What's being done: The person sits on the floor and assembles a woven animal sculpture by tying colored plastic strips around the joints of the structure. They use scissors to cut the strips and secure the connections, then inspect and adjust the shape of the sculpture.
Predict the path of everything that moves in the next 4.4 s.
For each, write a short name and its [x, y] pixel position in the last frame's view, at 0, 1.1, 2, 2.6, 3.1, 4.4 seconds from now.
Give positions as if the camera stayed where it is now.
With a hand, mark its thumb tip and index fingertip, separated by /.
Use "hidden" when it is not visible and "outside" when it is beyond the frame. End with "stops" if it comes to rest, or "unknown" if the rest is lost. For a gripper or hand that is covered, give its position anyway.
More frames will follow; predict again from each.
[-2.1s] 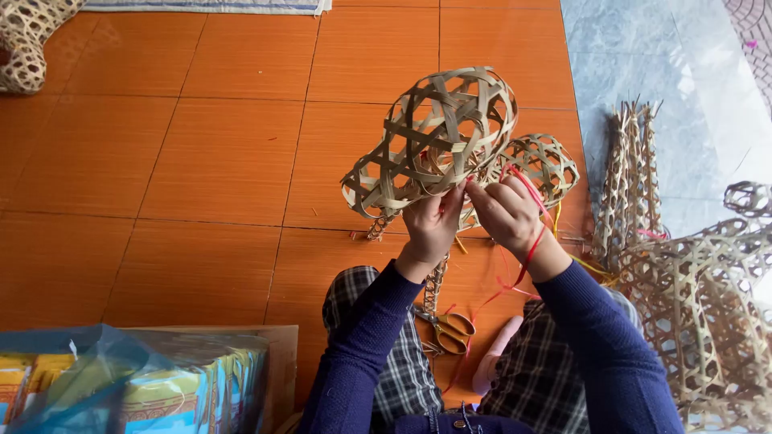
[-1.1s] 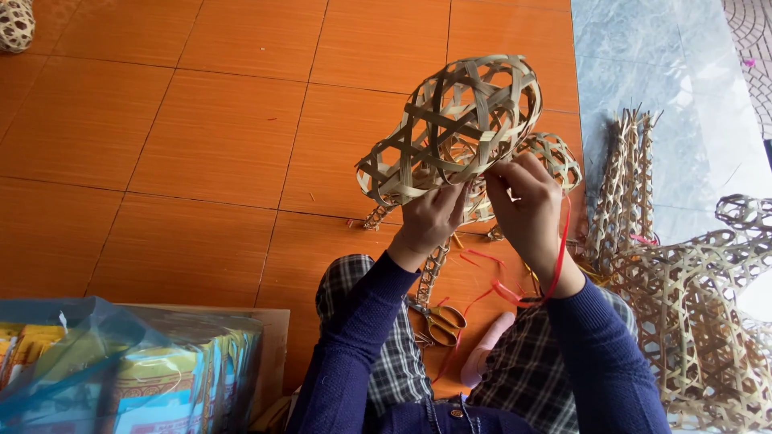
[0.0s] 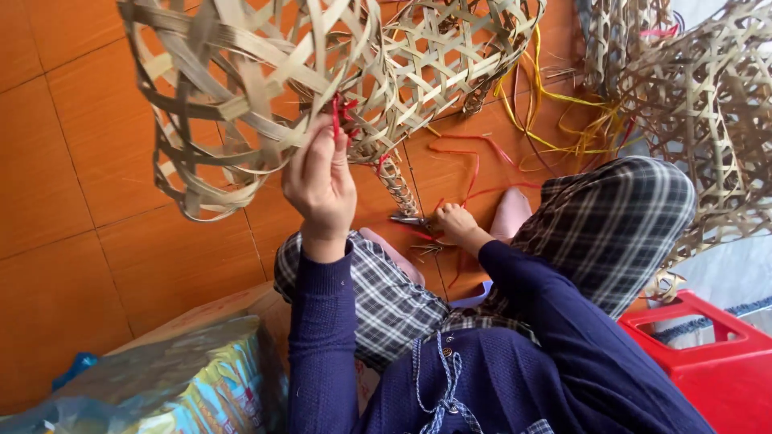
woven bamboo animal sculpture: [338, 78] [323, 78] [329, 77] [330, 57] [332, 51] [349, 58]
gold-handled scissors: [425, 224] [500, 142] [481, 153] [444, 160] [419, 145] [463, 194]
long red plastic strip: [473, 169] [420, 199] [394, 216] [412, 298] [438, 272] [436, 195]
left hand: [344, 135]/[340, 129] [339, 114]/[337, 117] [339, 126]/[338, 129] [318, 132]/[328, 125] [326, 133]/[340, 139] [395, 193]/[403, 197]
right hand: [440, 239]/[440, 211] [483, 136]/[493, 151] [477, 134]/[472, 149] [439, 197]/[428, 180] [413, 178]/[400, 167] [442, 191]/[448, 181]

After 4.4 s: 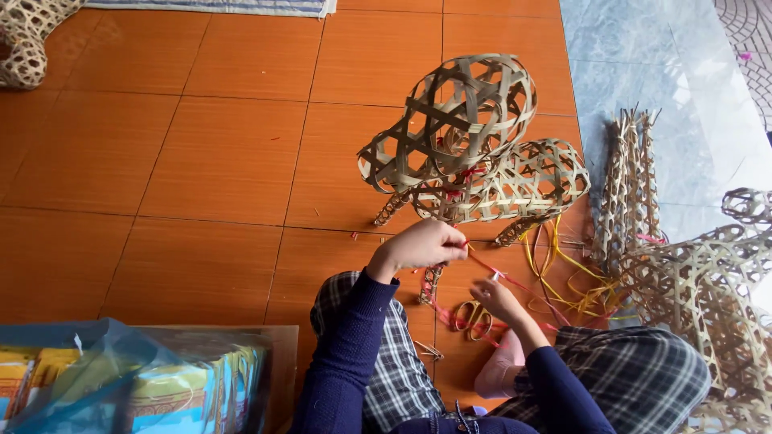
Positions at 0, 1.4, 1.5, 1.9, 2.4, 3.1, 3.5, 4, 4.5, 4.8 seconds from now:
woven bamboo animal sculpture: [470, 157] [460, 174] [460, 172] [455, 165] [453, 168] [458, 188] [460, 188] [468, 173] [476, 143] [475, 142]
long red plastic strip: [489, 268] [457, 263] [457, 263] [457, 263] [457, 263] [457, 263] [457, 263] [457, 263] [457, 263] [501, 257]
left hand: [465, 251]/[467, 258] [429, 218]/[414, 195] [425, 213]/[414, 195] [416, 204]/[414, 194] [413, 199]/[409, 189] [418, 207]/[412, 184] [415, 209]/[404, 193] [435, 241]/[434, 233] [458, 246]/[458, 237] [468, 231]/[466, 226]
right hand: [467, 288]/[471, 283] [482, 230]/[476, 218] [489, 238]/[488, 220] [467, 216]/[471, 213] [462, 213]/[465, 213] [522, 225]/[514, 226] [517, 227]/[512, 229] [502, 224]/[506, 220] [506, 224]/[512, 223] [506, 221]/[513, 222]

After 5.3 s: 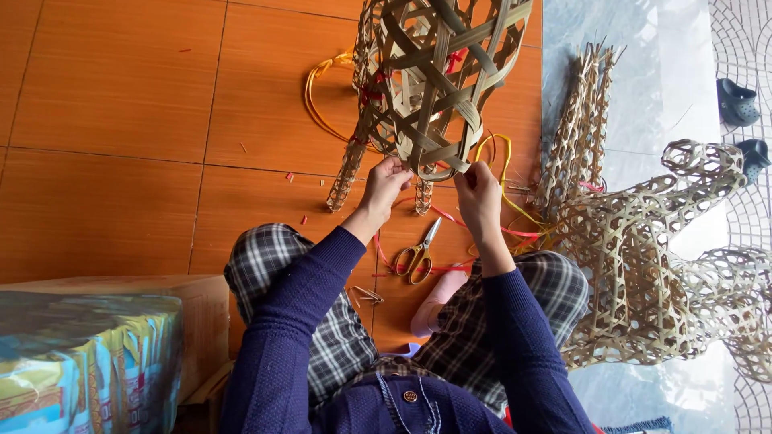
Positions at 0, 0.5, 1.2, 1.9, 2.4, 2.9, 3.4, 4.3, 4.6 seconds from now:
woven bamboo animal sculpture: [428, 87] [400, 95] [391, 87] [396, 79] [379, 73] [398, 82] [406, 88] [403, 67] [421, 69]
long red plastic strip: [444, 215] [397, 231] [426, 236] [456, 236] [501, 184] [509, 191] [498, 192] [430, 209] [452, 202]
left hand: [409, 174]/[411, 169] [414, 171]/[408, 164] [401, 168]/[397, 165] [421, 162]/[429, 152] [400, 167]/[395, 161] [418, 179]/[428, 167] [431, 186]/[431, 166] [418, 164]/[425, 176] [428, 164]/[428, 164]
right hand: [459, 176]/[465, 178] [443, 171]/[445, 175] [426, 180]/[425, 174] [421, 170]/[419, 167] [414, 160]/[411, 156] [437, 187]/[464, 171] [440, 184]/[448, 178] [443, 171]/[435, 155] [445, 166]/[442, 164]

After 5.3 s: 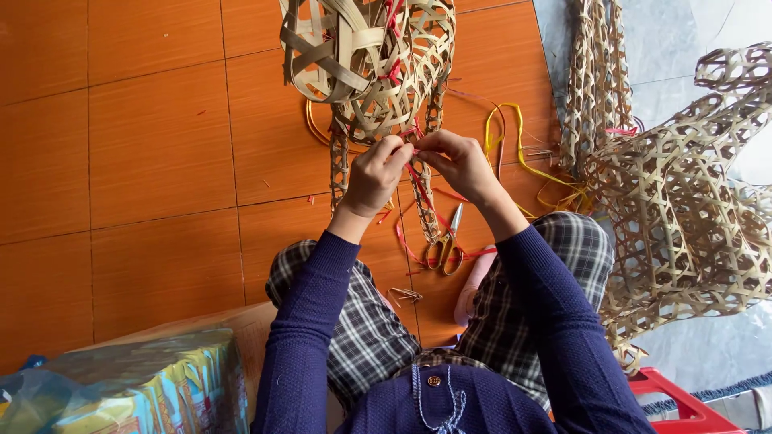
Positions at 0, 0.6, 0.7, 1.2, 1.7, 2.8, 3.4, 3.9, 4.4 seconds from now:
woven bamboo animal sculpture: [380, 72] [383, 73] [382, 76] [390, 60] [408, 72] [402, 95] [397, 80] [402, 57] [403, 66]
long red plastic strip: [425, 199] [416, 195] [413, 195] [418, 197] [416, 201] [402, 207] [400, 202] [445, 210] [399, 267]
left hand: [405, 146]/[411, 149] [398, 148]/[408, 157] [393, 145]/[402, 148] [390, 135]/[402, 133] [413, 148]/[405, 166] [376, 155]/[370, 170] [390, 155]/[398, 158] [396, 157]/[401, 152] [392, 156]/[399, 151]
right hand: [420, 155]/[413, 147] [410, 156]/[430, 127] [406, 159]/[425, 126] [410, 134]/[406, 137] [428, 137]/[429, 144] [422, 175]/[430, 184] [402, 181]/[407, 186] [424, 166]/[429, 157] [399, 153]/[392, 152]

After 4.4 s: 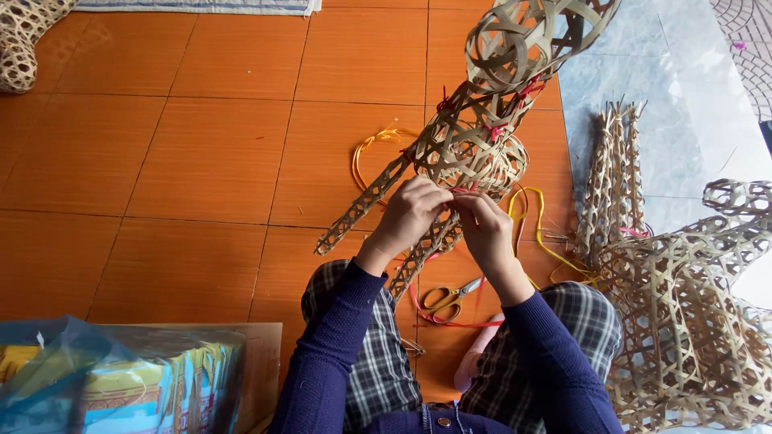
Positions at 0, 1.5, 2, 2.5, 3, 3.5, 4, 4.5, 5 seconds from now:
woven bamboo animal sculpture: [473, 133] [468, 132] [456, 137] [468, 139] [449, 161] [446, 168] [445, 161] [452, 144] [463, 151]
gold-handled scissors: [450, 299] [450, 299] [450, 299] [450, 299] [450, 299] [450, 299] [462, 301] [455, 295] [454, 281]
long red plastic strip: [422, 307] [448, 265] [417, 276] [484, 237] [416, 293] [416, 293] [416, 293] [492, 255] [514, 270]
left hand: [444, 202]/[452, 199] [433, 201]/[439, 181] [415, 201]/[421, 194] [422, 199]/[424, 189] [405, 216]/[392, 189] [408, 207]/[396, 188] [403, 227]/[392, 225] [481, 201]/[467, 183] [507, 239]/[506, 238]
right hand: [454, 200]/[450, 197] [439, 198]/[437, 196] [455, 196]/[468, 177] [398, 251]/[414, 239] [440, 234]/[452, 225] [442, 262]/[464, 257] [448, 314]/[462, 310] [440, 292]/[447, 294] [444, 282]/[458, 270]

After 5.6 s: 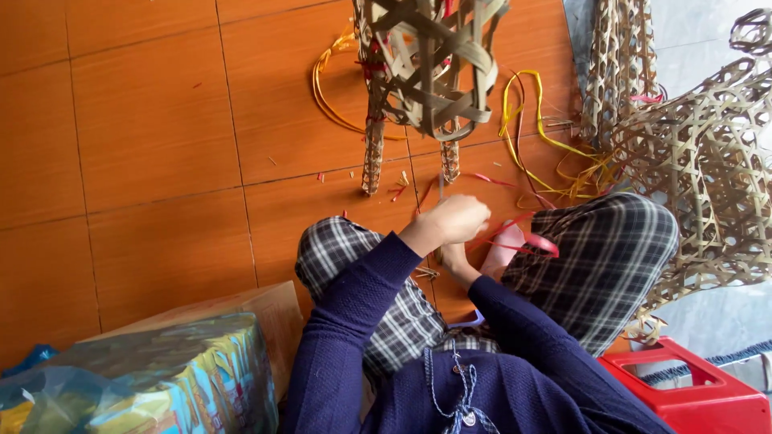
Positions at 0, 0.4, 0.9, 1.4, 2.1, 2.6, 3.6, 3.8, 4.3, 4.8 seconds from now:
woven bamboo animal sculpture: [420, 66] [420, 66] [420, 66] [438, 85] [442, 82] [369, 125] [355, 100] [335, 104] [329, 100] [329, 100]
gold-handled scissors: [442, 193] [430, 253] [438, 261] [438, 261] [438, 261] [438, 261] [438, 261] [438, 261] [439, 259] [444, 264]
long red plastic strip: [525, 239] [460, 203] stops
left hand: [486, 228]/[477, 226] [381, 180]/[363, 180] [381, 152]/[369, 128] [394, 147]/[383, 128] [402, 149]/[393, 132] [419, 224]/[404, 227] [358, 150]/[324, 142] [335, 140]/[337, 153] [385, 179]/[384, 183] [409, 166]/[414, 158]
right hand: [431, 229]/[433, 229] [423, 281]/[432, 275] [427, 152]/[448, 137] [448, 145]/[464, 123] [457, 131]/[481, 96] [457, 125]/[471, 108] [430, 208]/[438, 186] [411, 216]/[410, 166] [445, 285]/[454, 277] [431, 275]/[439, 271]

